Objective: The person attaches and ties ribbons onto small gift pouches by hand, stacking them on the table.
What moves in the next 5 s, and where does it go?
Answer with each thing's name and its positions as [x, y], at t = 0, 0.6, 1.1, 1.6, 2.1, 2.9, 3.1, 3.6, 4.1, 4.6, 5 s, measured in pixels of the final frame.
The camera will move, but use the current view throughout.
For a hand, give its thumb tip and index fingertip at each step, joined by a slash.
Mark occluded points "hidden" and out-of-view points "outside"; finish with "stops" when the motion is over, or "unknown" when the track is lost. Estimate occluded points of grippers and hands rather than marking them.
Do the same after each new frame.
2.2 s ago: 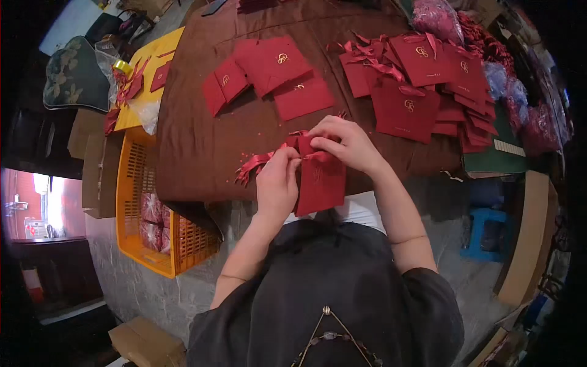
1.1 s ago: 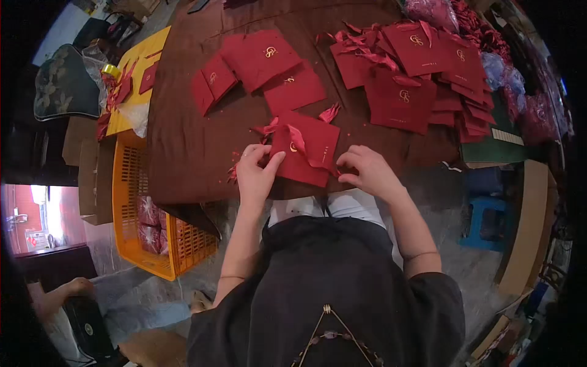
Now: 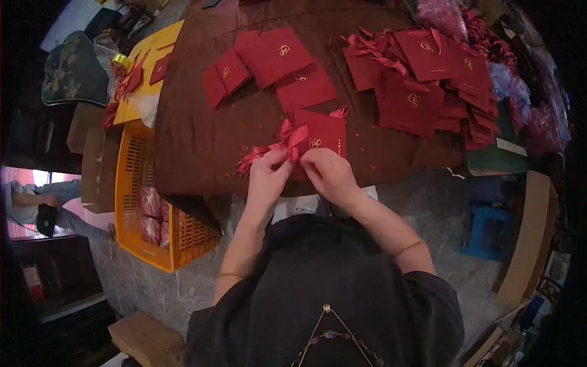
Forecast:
red paper gift bag with gold logo: [321, 135] [319, 140] [347, 121] [346, 115] [355, 116] [430, 69] [464, 43] [444, 50] [448, 57] stops
red paper gift bag with gold logo: [305, 89] [305, 89] [305, 89] [305, 89] [305, 89] [305, 89] [305, 89] [309, 83] [311, 112] [306, 114] [305, 109]
red satin ribbon: [295, 139] [294, 133] [311, 143] [321, 129] [319, 115] [398, 62] [436, 9] hidden hidden hidden hidden
red satin ribbon: hidden hidden hidden hidden hidden hidden hidden hidden hidden [337, 126] [323, 110]
left hand: [293, 159]/[294, 158] [301, 163]/[297, 157] [282, 166]/[283, 170] [303, 122]/[311, 115] [306, 115]/[311, 111] [296, 111]/[277, 84] [256, 111]/[247, 101] [301, 89]/[295, 76] [308, 121]/[299, 102] [307, 101]/[297, 90] [303, 100]/[288, 89]
right hand: [305, 165]/[305, 159] [315, 171]/[327, 137] [371, 142]/[366, 122] [372, 142]/[367, 121] [379, 142]/[375, 119] [440, 103]/[445, 83] [468, 58]/[472, 39] [426, 64]/[440, 53] [343, 114]/[356, 115] [349, 103]/[355, 94] [345, 94]/[343, 80]

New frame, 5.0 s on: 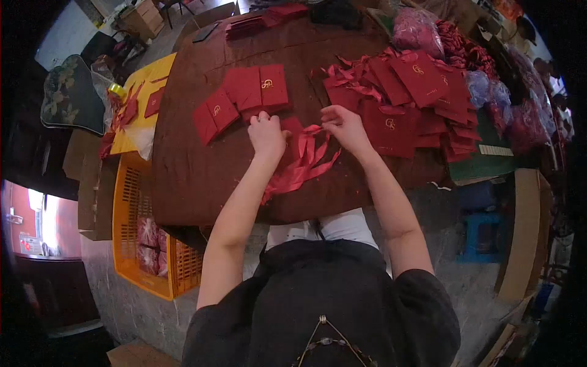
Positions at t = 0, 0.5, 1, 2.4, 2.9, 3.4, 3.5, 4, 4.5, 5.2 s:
red paper gift bag with gold logo: [290, 142] [239, 131] [282, 155] [293, 176] [299, 184] [306, 166] [305, 161] [297, 157] [294, 159] [292, 158]
red satin ribbon: [306, 142] [310, 108] [313, 150] hidden [299, 165] [309, 143] [309, 138] [315, 147] [313, 140] [298, 146]
left hand: [288, 134]/[274, 123] [220, 121]/[211, 119] [263, 148]/[258, 140] [279, 160]/[280, 149] [270, 167]/[271, 167] [252, 157]/[242, 151] [277, 170]/[260, 159] [277, 168]/[265, 159] [273, 167]/[264, 160] [272, 173]/[270, 164]
right hand: [326, 125]/[323, 112] [341, 75]/[340, 66] [299, 126]/[295, 112] [291, 159]/[296, 142] [296, 151]/[299, 147] [313, 132]/[314, 133] [311, 129]/[313, 129] [351, 172]/[356, 160] [325, 155]/[319, 151] [290, 168]/[289, 161]

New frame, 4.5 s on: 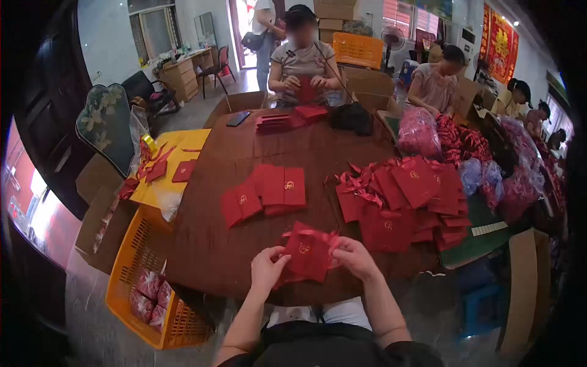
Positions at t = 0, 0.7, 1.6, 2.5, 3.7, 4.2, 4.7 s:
red paper gift bag with gold logo: [308, 252] [307, 250] [315, 251] [314, 258] [340, 230] [324, 257] [283, 249]
red satin ribbon: [325, 239] [312, 242] [315, 245] [317, 240] [315, 212] [301, 230] hidden
left hand: [289, 257]/[282, 250] [288, 261]/[286, 254] [296, 267]/[298, 260] [311, 274]/[311, 271] [277, 239]/[258, 219] [305, 242]/[301, 231] [263, 242]/[257, 231]
right hand: [333, 251]/[328, 247] [304, 259]/[304, 254] [305, 264]/[306, 262] [333, 269]/[327, 259] [340, 231]/[337, 218] [328, 247]/[329, 233] [349, 247]/[361, 252]

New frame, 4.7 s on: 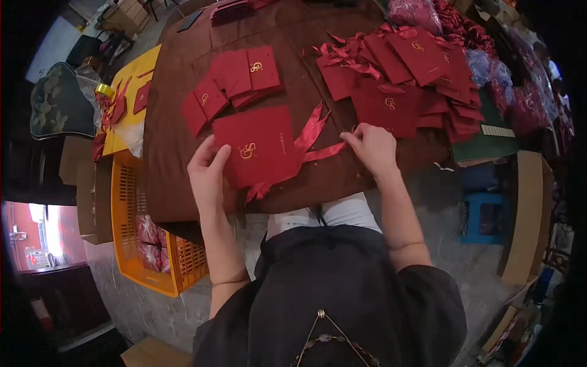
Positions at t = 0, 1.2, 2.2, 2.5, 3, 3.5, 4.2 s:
red paper gift bag with gold logo: [257, 147] [280, 159] [278, 147] [285, 127] [292, 166] [316, 172] [295, 152]
red satin ribbon: [323, 153] [266, 150] [249, 161] [259, 144] [256, 133] [289, 144] [303, 154]
left hand: [228, 144]/[220, 133] [262, 156]/[259, 148] [278, 168]/[272, 151] [274, 156]/[276, 145] [275, 152]/[274, 141] [246, 156]/[248, 161] [273, 156]/[262, 149]
right hand: [342, 132]/[358, 138] [273, 153]/[271, 145] [279, 150]/[279, 148] [290, 148]/[286, 137] [291, 146]/[295, 129] [317, 122]/[318, 124] [333, 132]/[327, 124]

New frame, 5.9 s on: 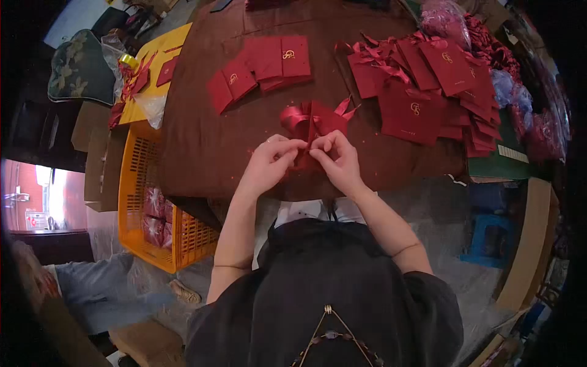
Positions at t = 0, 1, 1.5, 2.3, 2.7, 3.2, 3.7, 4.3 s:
red paper gift bag with gold logo: [316, 131] [343, 119] [332, 116] [411, 73] [440, 53] stops
red satin ribbon: [293, 117] [304, 134] [300, 129] [367, 41] hidden hidden hidden hidden
red satin ribbon: hidden hidden hidden hidden hidden [323, 129] [325, 120] [344, 110]
left hand: [296, 154]/[300, 143] [271, 149]/[270, 147] [316, 143]/[304, 107] [359, 65]/[353, 47] [300, 140]/[300, 127] [260, 154]/[260, 148] [280, 57]/[276, 53] [301, 43]/[293, 30]
right hand: [313, 150]/[327, 150] [361, 138]/[359, 110] [359, 145]/[347, 109] [450, 86]/[448, 82] [467, 65]/[470, 67] [364, 119]/[367, 103] [338, 90]/[344, 89] [349, 80]/[348, 76]

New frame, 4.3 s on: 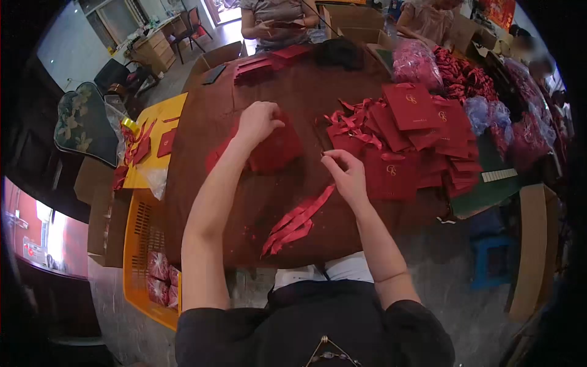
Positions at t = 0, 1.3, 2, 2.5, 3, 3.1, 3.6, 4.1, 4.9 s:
red paper gift bag with gold logo: [273, 143] [289, 197] [293, 206] [302, 208] [305, 215] [303, 215] [306, 203] [302, 202] [303, 195]
red satin ribbon: [323, 188] [310, 213] hidden hidden [302, 202] [297, 203] [317, 192] [310, 203] [299, 193]
left hand: [282, 126]/[275, 113] [282, 185]/[272, 178] [289, 196]/[284, 181] [286, 200]/[291, 189] [283, 201]/[284, 196] [274, 200]/[274, 195] [282, 207]/[263, 185] [277, 199]/[270, 196] [279, 210]/[279, 201]
right hand: [326, 159]/[325, 154] [309, 186]/[312, 184] [296, 192]/[296, 186] [301, 190]/[309, 181] [305, 185]/[306, 178] [304, 182]/[305, 178] [319, 164]/[315, 167] [332, 216]/[338, 208] [293, 205]/[292, 200]

